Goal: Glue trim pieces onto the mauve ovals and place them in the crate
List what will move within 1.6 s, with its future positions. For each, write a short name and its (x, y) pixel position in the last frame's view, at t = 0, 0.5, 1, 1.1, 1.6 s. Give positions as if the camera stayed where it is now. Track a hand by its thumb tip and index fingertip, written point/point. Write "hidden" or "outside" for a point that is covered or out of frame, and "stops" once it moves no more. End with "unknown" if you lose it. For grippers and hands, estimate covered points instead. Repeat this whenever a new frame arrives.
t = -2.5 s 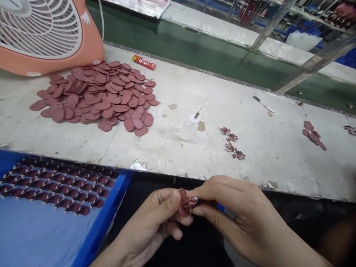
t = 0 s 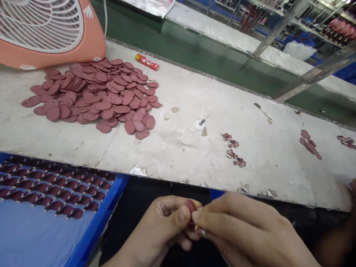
mauve oval piece: (190, 208) (191, 212) (190, 216) (189, 215) (174, 210)
small maroon and white trim piece: hidden (198, 226) (198, 231) (197, 230) (179, 209)
left hand: (194, 207)/(203, 218) (196, 206)/(203, 215) (194, 210)/(201, 218) (192, 208)/(199, 218) (169, 196)/(177, 210)

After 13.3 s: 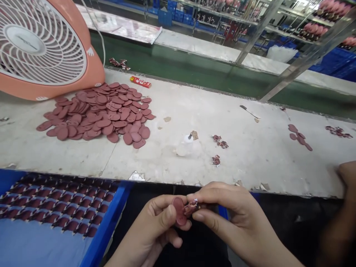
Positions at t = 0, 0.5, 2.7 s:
left hand: (181, 204)/(188, 207) (183, 202)/(190, 208) (184, 195)/(186, 205)
right hand: (194, 214)/(186, 201) (194, 217)/(181, 211) (195, 211)/(182, 213)

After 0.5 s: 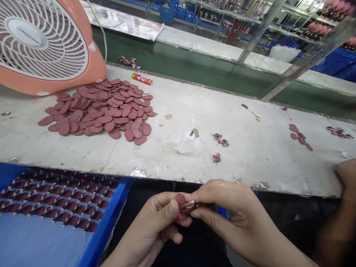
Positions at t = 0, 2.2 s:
mauve oval piece: (181, 206) (183, 199)

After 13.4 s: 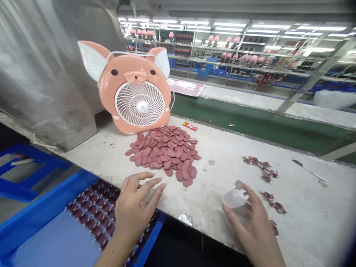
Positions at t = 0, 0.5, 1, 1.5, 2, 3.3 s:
white glue bottle: (235, 198) (235, 199) (235, 199) (235, 199) (235, 197) outside
bunch of mauve ovals: (172, 162) (172, 162) (172, 162) (173, 162) (187, 184) (199, 185)

